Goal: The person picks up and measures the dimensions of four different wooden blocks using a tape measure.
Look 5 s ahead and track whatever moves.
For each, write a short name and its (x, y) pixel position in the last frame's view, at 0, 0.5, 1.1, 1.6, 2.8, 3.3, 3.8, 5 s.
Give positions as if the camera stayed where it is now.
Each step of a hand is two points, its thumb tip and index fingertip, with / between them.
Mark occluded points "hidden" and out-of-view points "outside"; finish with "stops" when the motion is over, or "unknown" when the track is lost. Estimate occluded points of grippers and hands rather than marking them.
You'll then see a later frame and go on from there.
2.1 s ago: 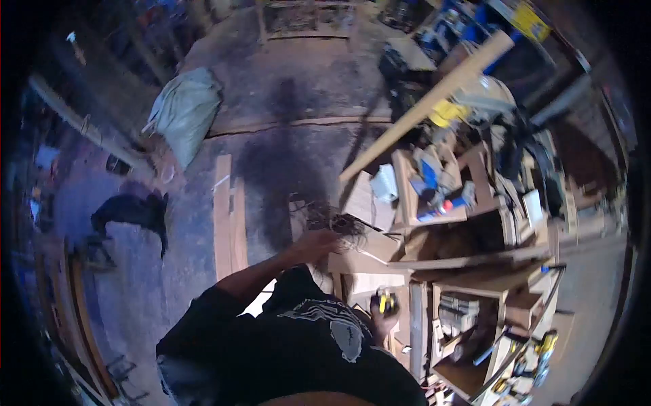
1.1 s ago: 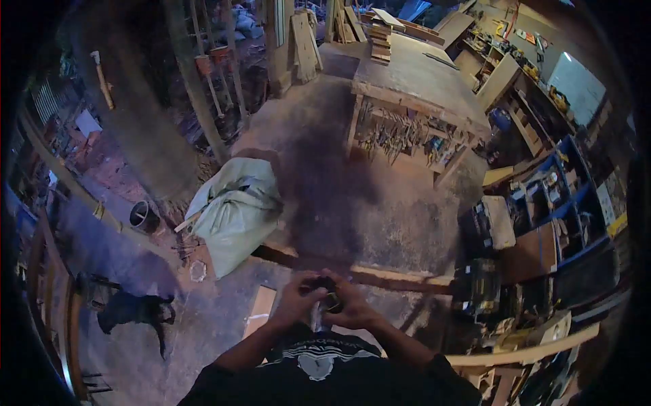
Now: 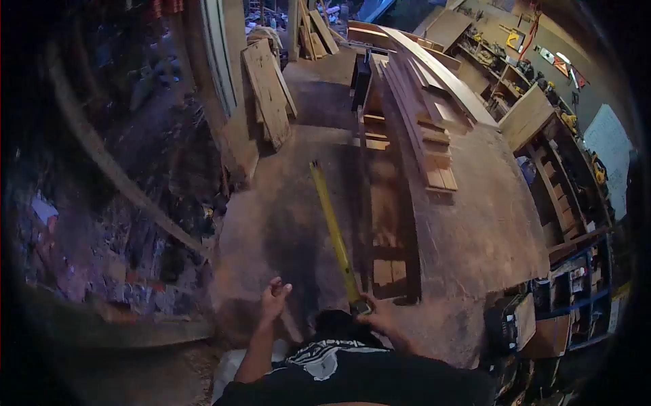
yellow and black tape measure: (360, 308) (307, 138) (338, 73) (346, 45) (350, 26) (337, 26) (335, 26) (332, 21)
short flat light wooden block: hidden hidden hidden (356, 20) (365, 36) (366, 28) stops
left hand: (286, 286)/(275, 277) (243, 164)/(240, 165) (298, 61)/(297, 62) (303, 42)/(302, 42) (362, 32)/(367, 36) (363, 22)/(366, 25) stops
right hand: (355, 318)/(357, 294) (303, 140)/(306, 133) (332, 73)/(339, 72) (342, 44)/(349, 45) (348, 26)/(354, 28) (335, 25)/(340, 27) (334, 25)/(339, 27) (331, 19)/(336, 24)

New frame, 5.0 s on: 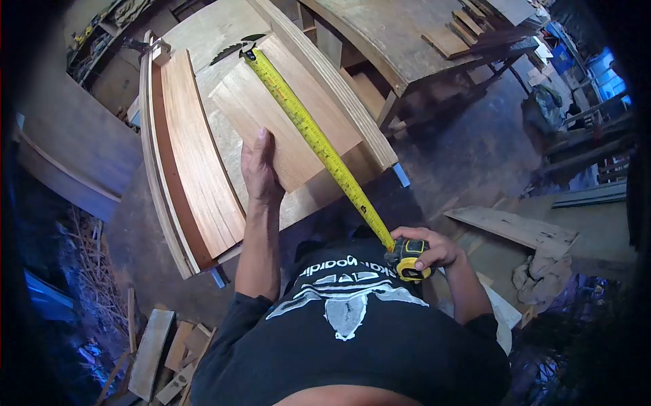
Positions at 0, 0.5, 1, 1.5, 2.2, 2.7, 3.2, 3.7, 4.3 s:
yellow and black tape measure: (410, 259) (415, 261) (416, 261) (418, 262) (420, 264) stops
right hand: (417, 270)/(388, 241) (430, 267)/(392, 246) (429, 264)/(391, 245) (430, 267)/(393, 247) (432, 270)/(396, 249) (434, 268)/(395, 249) (436, 269)/(395, 251) (439, 267)/(396, 251) (439, 265)/(395, 251)

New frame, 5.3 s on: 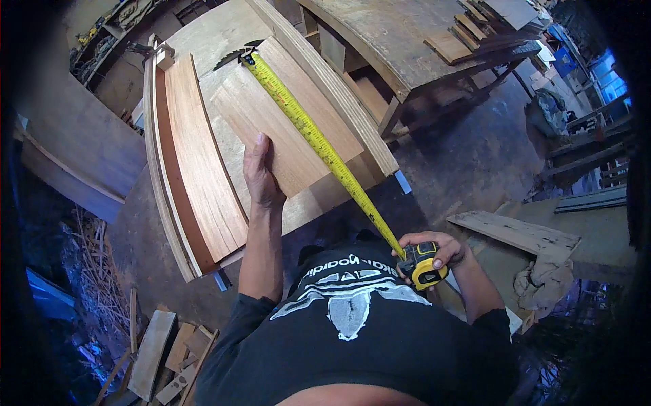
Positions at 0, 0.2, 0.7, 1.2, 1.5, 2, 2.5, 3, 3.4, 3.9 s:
yellow and black tape measure: (423, 264) (423, 263) (421, 264) (409, 250) (397, 242) (393, 230) (397, 234) (396, 236) (398, 239) (399, 245)
short flat light wooden block: (288, 116) (288, 115) (288, 129) (284, 166) (285, 179) (280, 180) (281, 176) stops
left hand: (259, 137)/(270, 122) (260, 137)/(270, 123) (272, 143)/(273, 130) (271, 175)/(267, 169) (273, 187)/(270, 184) (271, 188)/(269, 184) (269, 183)/(271, 182) (268, 180)/(270, 177) (268, 178)/(268, 176) (269, 181)/(269, 182)
right hand: (439, 267)/(395, 254) (439, 266)/(395, 253) (435, 266)/(395, 248) (421, 250)/(385, 232) (403, 241)/(376, 224) (389, 241)/(376, 223) (393, 248)/(381, 227) (394, 250)/(383, 231) (394, 253)/(384, 233) (393, 259)/(384, 236)

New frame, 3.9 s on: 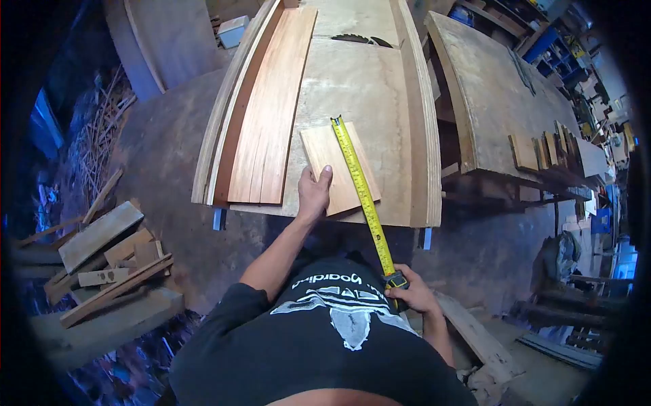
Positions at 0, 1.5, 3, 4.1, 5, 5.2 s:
short flat light wooden block: (341, 168) (343, 155) stops
left hand: (327, 167)/(324, 167) (320, 161)/(328, 152) stops
right hand: (385, 293)/(389, 271) (416, 293)/(388, 275) stops

